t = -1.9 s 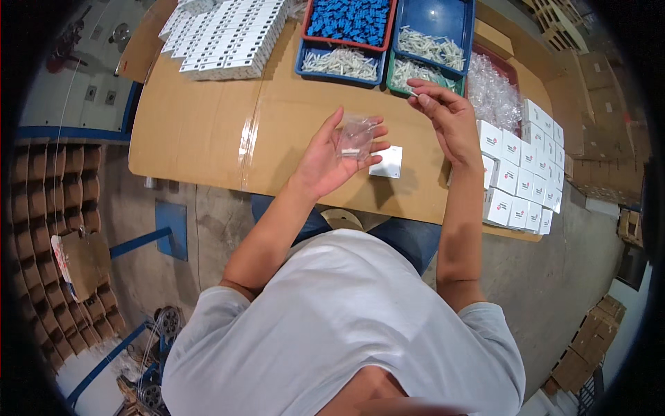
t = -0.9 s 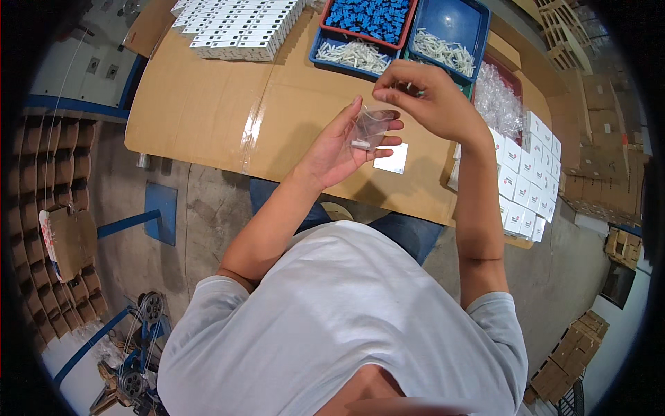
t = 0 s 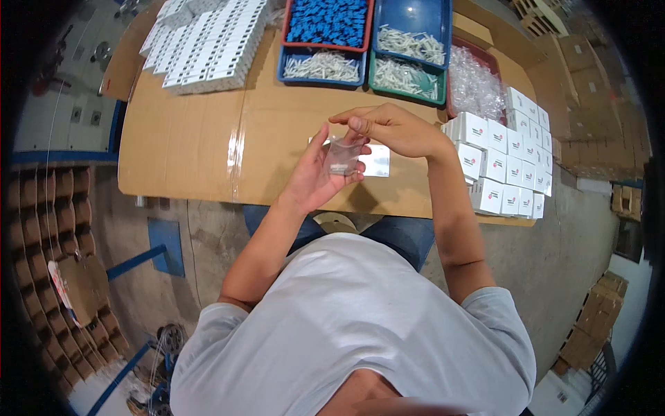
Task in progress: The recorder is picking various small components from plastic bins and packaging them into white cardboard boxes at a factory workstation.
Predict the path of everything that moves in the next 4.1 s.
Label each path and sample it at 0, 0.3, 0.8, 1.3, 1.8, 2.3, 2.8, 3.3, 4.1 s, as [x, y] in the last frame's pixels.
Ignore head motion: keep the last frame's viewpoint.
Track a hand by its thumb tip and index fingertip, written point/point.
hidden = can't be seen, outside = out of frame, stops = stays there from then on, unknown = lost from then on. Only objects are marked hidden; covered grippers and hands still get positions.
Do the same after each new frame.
small clear zip bag: [343, 156] [339, 166] [334, 163] [336, 159] [327, 150] [332, 145] [341, 150] [337, 150] [329, 164]
white plastic wall plug: hidden hidden hidden hidden [430, 54] [383, 91] [349, 123] [341, 152] hidden
left hand: [323, 126]/[360, 137] [324, 141]/[360, 154] [319, 140]/[353, 151] [321, 134]/[355, 146] [306, 127]/[345, 134] [310, 119]/[351, 125] [324, 123]/[360, 132] [314, 121]/[354, 127] [316, 138]/[346, 148]
right hand: [350, 124]/[344, 137] [398, 86]/[394, 85] [416, 60]/[431, 55] [420, 56]/[422, 57] [435, 48]/[431, 47] [387, 97]/[381, 85] [358, 129]/[354, 121] [342, 122]/[339, 122] [333, 122]/[332, 132]

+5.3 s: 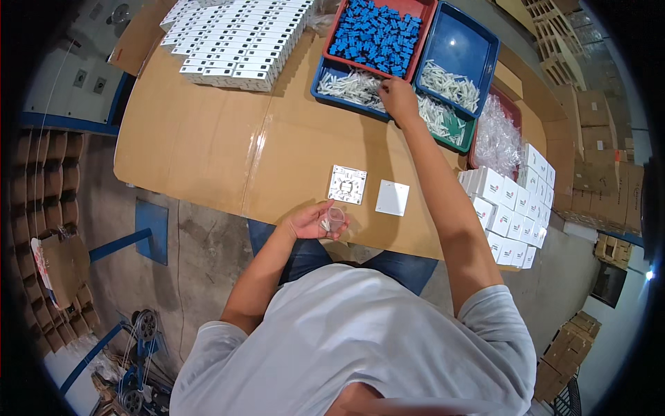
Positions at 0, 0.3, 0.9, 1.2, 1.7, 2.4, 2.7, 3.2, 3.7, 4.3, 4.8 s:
small clear zip bag: [332, 220] [332, 222] [331, 223] [331, 224] [331, 223] [331, 221] [331, 217] [339, 183] [360, 180] [364, 185] [364, 188]
small screw: hidden hidden hidden hidden hidden [375, 76] [385, 82] [398, 122] [412, 152] [372, 170] hidden
left hand: [328, 195]/[345, 218] [328, 198]/[345, 221] [327, 198]/[345, 222] [328, 200]/[345, 225] [327, 199]/[344, 224] [326, 198]/[345, 224] [324, 192]/[345, 213] [322, 162]/[352, 163] [345, 155]/[381, 159] [353, 159]/[382, 166] [355, 160]/[382, 165]
right hand: [376, 89]/[380, 85] [377, 94]/[383, 90] [361, 101]/[355, 97] [369, 92]/[361, 84] [381, 107]/[374, 100] [378, 79]/[375, 79] [390, 88]/[383, 84] [408, 128]/[401, 121] [422, 157]/[419, 152] [381, 174]/[378, 167] [381, 192]/[378, 187]

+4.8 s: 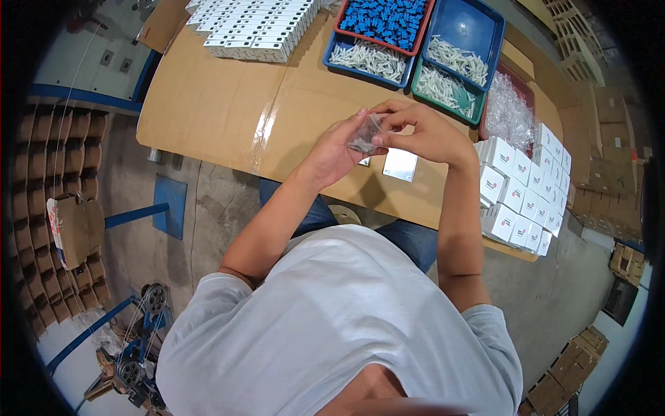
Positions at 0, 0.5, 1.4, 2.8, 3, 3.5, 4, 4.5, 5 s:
small clear zip bag: [366, 135] [369, 113] [377, 122] [382, 140] [382, 140] [382, 141] [384, 143] stops
left hand: [356, 108]/[384, 117] [356, 108]/[376, 111] [359, 115]/[359, 106] [367, 136]/[363, 128] unknown
right hand: [380, 136]/[379, 134] [418, 95]/[412, 87] [396, 126]/[397, 119] [398, 139]/[403, 134] [400, 138]/[404, 136] [395, 140]/[401, 131] [398, 139]/[402, 137] [395, 143]/[398, 134] [394, 147]/[398, 137]

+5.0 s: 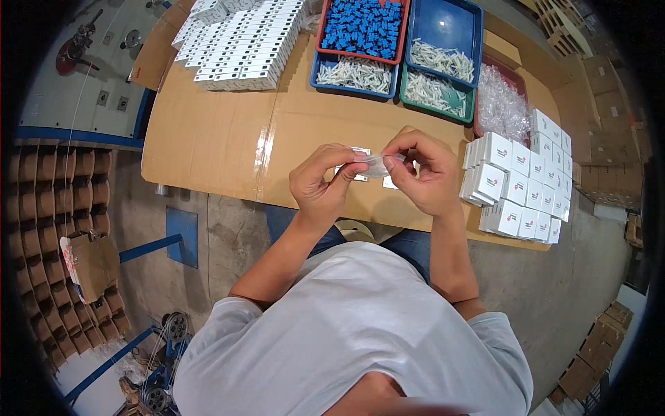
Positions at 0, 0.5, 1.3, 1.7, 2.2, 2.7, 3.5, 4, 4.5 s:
left hand: [363, 164]/[357, 155] [367, 165]/[362, 156] [368, 165]/[361, 155] [368, 164]/[362, 156] [369, 163]/[365, 154] [365, 160]/[363, 151] [365, 159]/[362, 149] [366, 156]/[363, 149] [346, 136]/[369, 147]

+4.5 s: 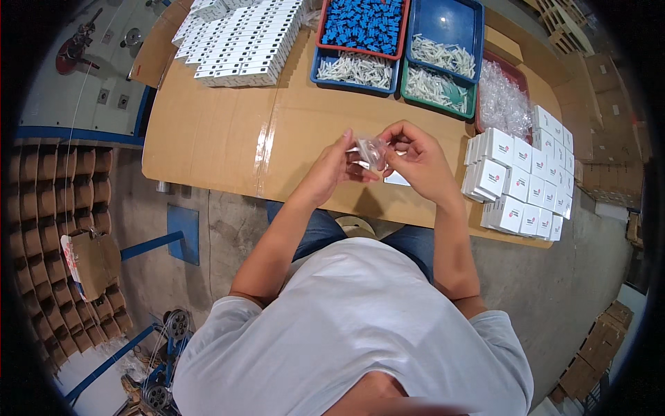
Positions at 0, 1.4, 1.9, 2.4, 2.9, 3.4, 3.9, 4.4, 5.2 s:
small clear zip bag: [373, 153] [351, 160] [352, 158] [350, 159] [353, 161] stops
left hand: [347, 130]/[370, 141] [343, 163]/[346, 155] [343, 161]/[344, 156] [343, 175]/[342, 165] [346, 181]/[343, 169] [344, 179]/[345, 167] [347, 182]/[349, 170] [348, 181]/[350, 168] [351, 185]/[338, 144]
right hand: [382, 149]/[381, 142] [361, 162]/[361, 158] [361, 166]/[363, 162] [362, 161]/[364, 158] [366, 168]/[366, 166] [367, 168]/[367, 167] [367, 169]/[368, 168] [368, 170]/[368, 169] [409, 173]/[408, 167]

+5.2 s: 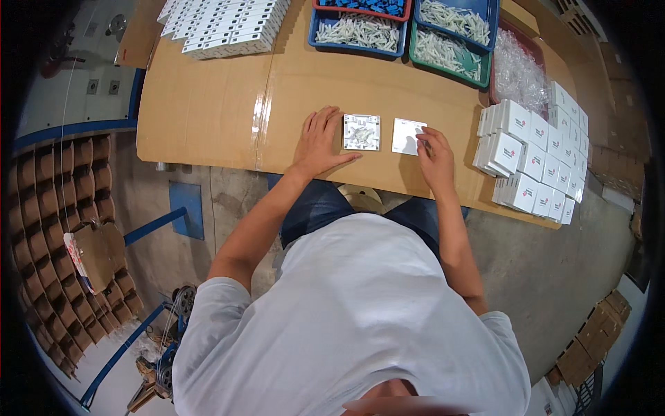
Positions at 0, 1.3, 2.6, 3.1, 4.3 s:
small blue connector: hidden hidden [404, 21] [377, 101] [352, 121]
right hand: [420, 143]/[418, 137] outside [428, 26]/[413, 9] [379, 106]/[376, 90] [358, 128]/[353, 113]

